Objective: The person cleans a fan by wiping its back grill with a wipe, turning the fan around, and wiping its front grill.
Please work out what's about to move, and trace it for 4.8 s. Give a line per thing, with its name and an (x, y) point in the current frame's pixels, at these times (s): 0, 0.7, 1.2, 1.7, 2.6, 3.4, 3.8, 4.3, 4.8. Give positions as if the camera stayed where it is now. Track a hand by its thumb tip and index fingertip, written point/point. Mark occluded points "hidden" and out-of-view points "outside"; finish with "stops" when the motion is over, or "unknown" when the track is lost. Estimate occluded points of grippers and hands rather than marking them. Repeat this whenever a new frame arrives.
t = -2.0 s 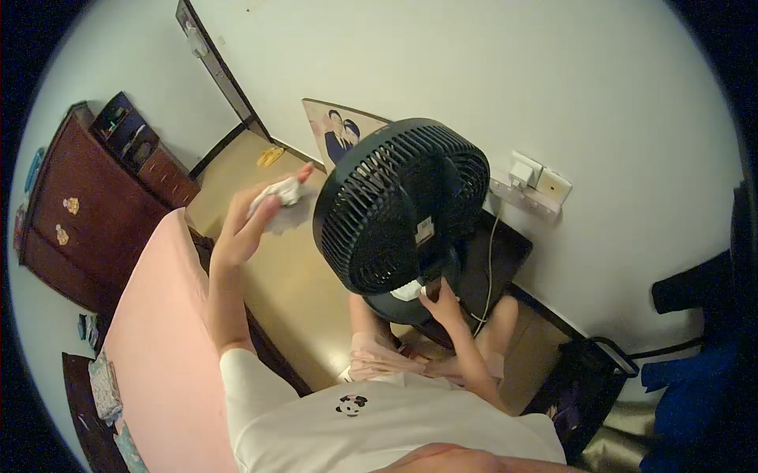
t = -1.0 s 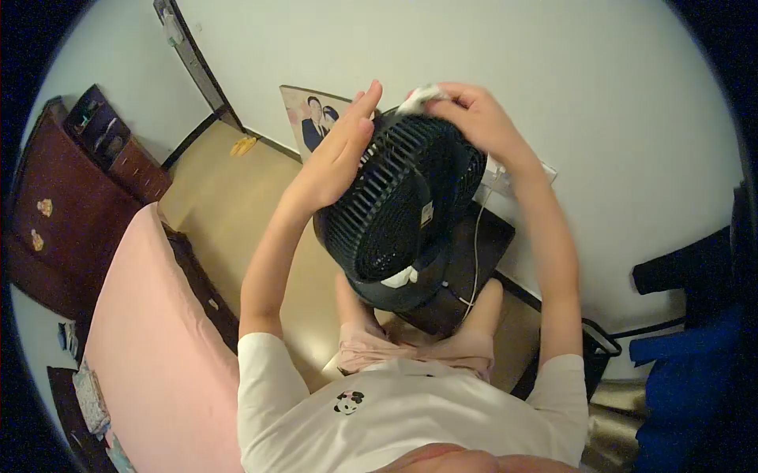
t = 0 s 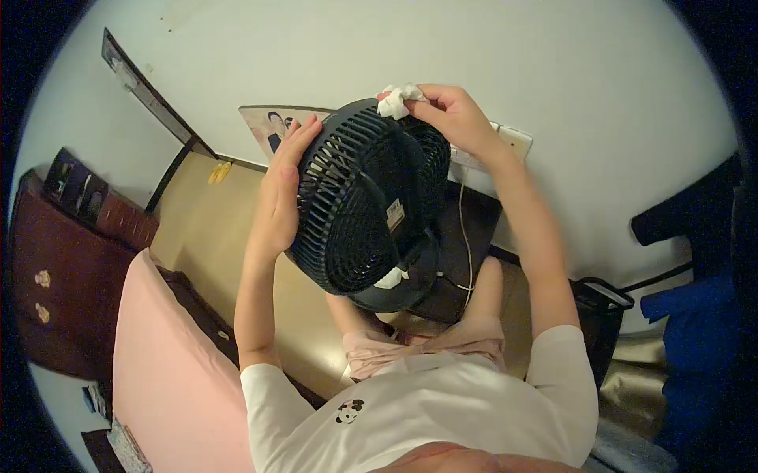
black electric fan: (373, 205) (367, 210) (367, 209) (366, 209) (363, 205) (374, 189) (382, 189) stops
white cleaning wipe: (399, 101) (359, 90) (395, 109) (375, 110) (411, 117) (431, 119) (386, 98) (404, 107) (446, 204)
left hand: (288, 162)/(318, 126) (315, 90)/(335, 72) (345, 112)/(357, 92) (338, 102)/(347, 93) (340, 109)/(355, 90) (339, 104)/(350, 95) (345, 104)/(368, 100) stops
right hand: (403, 109)/(391, 105) (366, 104)/(377, 106) (429, 97)/(408, 99) (406, 97)/(399, 113) (437, 79)/(424, 87) (453, 77)/(435, 84) (405, 112)/(393, 105) (437, 119)/(417, 110) (452, 189)/(441, 189)

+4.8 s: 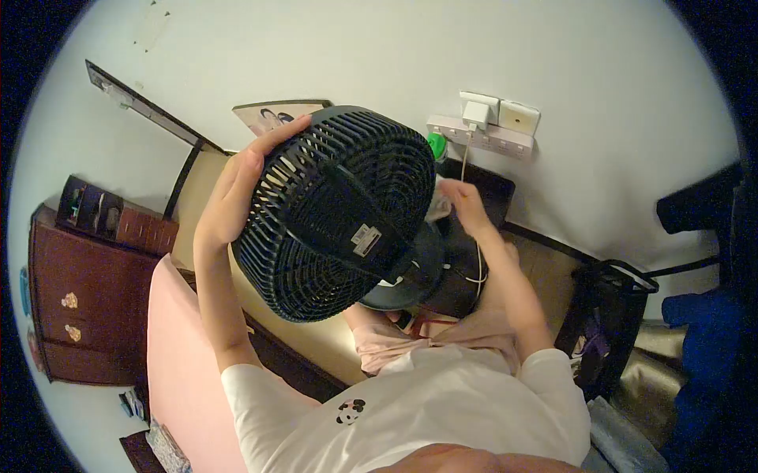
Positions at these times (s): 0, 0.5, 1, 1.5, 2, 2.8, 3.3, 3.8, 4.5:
white cleaning wipe: (439, 201) (406, 117) (428, 141) (413, 152) (424, 164) (418, 160) (408, 141) (411, 173) (411, 147)
left hand: (252, 148)/(302, 124) (256, 149)/(302, 129) (260, 144)/(305, 123) (268, 144)/(303, 119) (269, 161)/(296, 129) (279, 166)/(298, 126) stops
right hand: (445, 184)/(434, 183) (415, 135)/(423, 99) (432, 155)/(428, 131) (402, 193)/(394, 163) (405, 205)/(393, 179) (396, 206)/(387, 172) (357, 210)/(342, 159) (392, 194)/(392, 190) (365, 184)/(358, 169)

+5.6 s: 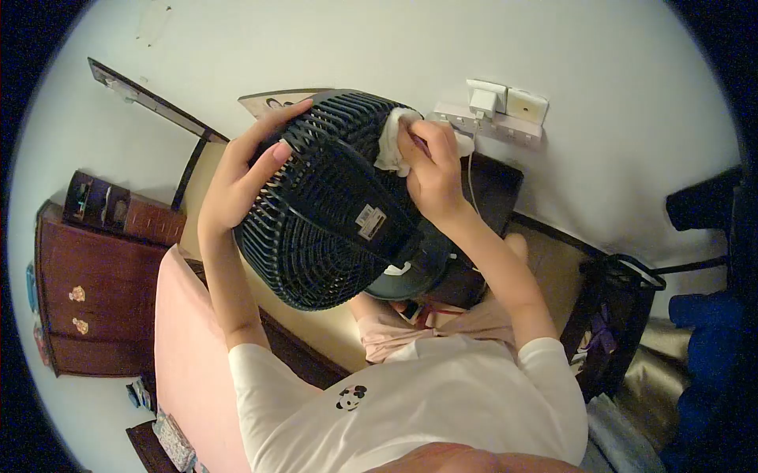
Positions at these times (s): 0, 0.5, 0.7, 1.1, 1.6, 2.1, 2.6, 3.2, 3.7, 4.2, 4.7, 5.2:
black electric fan: (339, 205) (338, 205) (336, 207) (340, 205) (340, 207) (340, 208) (343, 210) (343, 214) (343, 214) (343, 214) (343, 214) (372, 189)
white cleaning wipe: (403, 140) (414, 149) (390, 140) (427, 167) (422, 188) (415, 180) (412, 178) (472, 250) (453, 295) (433, 329) (406, 326) (372, 308)
left hand: (288, 146)/(306, 105) (288, 144)/(305, 106) (284, 149)/(303, 111) (288, 142)/(308, 103) (183, 127)/(275, 75) (188, 136)/(281, 88) (208, 133)/(290, 88) (146, 245)/(145, 170) (417, 309)/(414, 282) (417, 304)/(430, 302) (410, 320)/(414, 313) (344, 293)/(363, 290)
right hand: (393, 145)/(394, 134) (416, 151)/(415, 134) (374, 162)/(375, 149) (437, 184)/(427, 156) (431, 195)/(422, 176) (405, 196)/(398, 187) (403, 200)/(388, 193) (494, 236)/(481, 219) (512, 295)/(469, 263) (436, 331)/(426, 313) (423, 315)/(405, 310) (405, 252)/(430, 223)

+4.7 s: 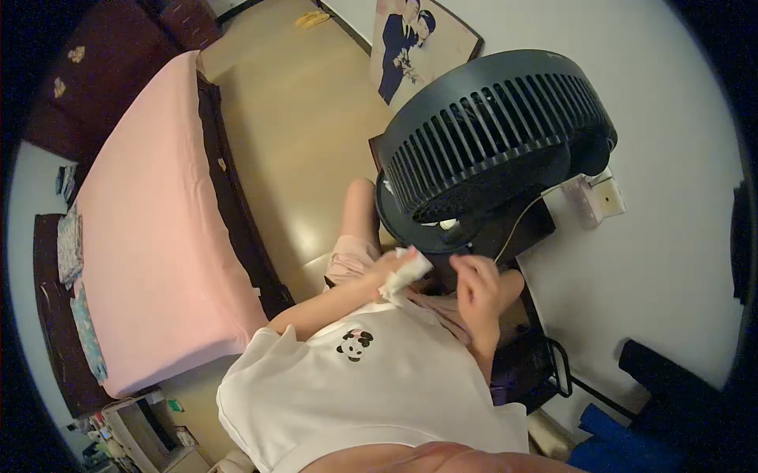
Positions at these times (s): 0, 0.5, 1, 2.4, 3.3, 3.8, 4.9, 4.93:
black electric fan: (488, 148) (494, 147) (503, 163) (561, 186) (547, 163) (545, 156) stops
white cleaning wipe: (405, 274) (389, 237) (386, 228) (424, 267) (404, 250) (445, 190) (558, 174) (560, 168)
left hand: (416, 273)/(416, 268) (379, 204)/(389, 214) (378, 219)/(381, 216) (434, 248)/(424, 254) (414, 230)/(414, 234) (438, 178)/(436, 176) (564, 210)/(579, 203) (563, 205)/(577, 198)
right hand: (455, 280)/(447, 266) (452, 213)/(492, 208) (464, 222)/(480, 203) (518, 210)/(535, 195) (508, 179)/(527, 166) (508, 235)/(525, 235) (515, 237)/(515, 239) (516, 237)/(515, 240)

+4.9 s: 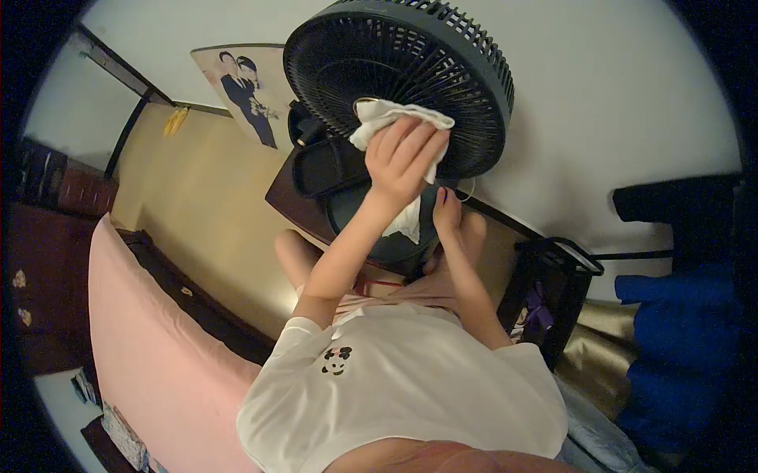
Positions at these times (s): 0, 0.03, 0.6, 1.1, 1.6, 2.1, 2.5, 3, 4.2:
white cleaning wipe: (400, 125) (398, 120) (389, 127) (395, 124) (399, 125) (403, 126) (394, 145) (403, 147) (382, 250)
left hand: (434, 150)/(439, 136) (428, 148)/(433, 132) (411, 142)/(412, 128) (414, 142)/(418, 123) (413, 140)/(417, 121) (416, 142)/(420, 123) (403, 152)/(406, 137) (417, 160)/(416, 133) (387, 254)/(390, 244)
right hand: (440, 189)/(443, 190) (440, 189)/(444, 189) (440, 189)/(444, 189) (441, 190)/(447, 190) (441, 190)/(447, 191) (440, 191)/(446, 192) (440, 190)/(445, 191) (442, 191)/(444, 196) (423, 222)/(419, 211)

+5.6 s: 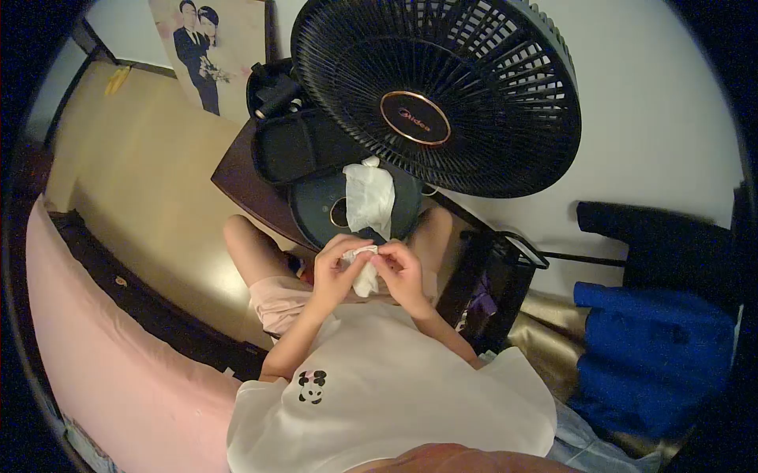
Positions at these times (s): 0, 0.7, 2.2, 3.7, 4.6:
white cleaning wipe: (365, 267) (437, 161) (465, 152) (406, 154) (462, 147)
left hand: (368, 255)/(367, 243) (441, 164)/(465, 148) (481, 173)/(500, 138) (412, 167)/(431, 138) (478, 161)/(498, 131)
right hand: (371, 262)/(373, 250) (401, 189)/(415, 184) (396, 189)/(407, 190) stops

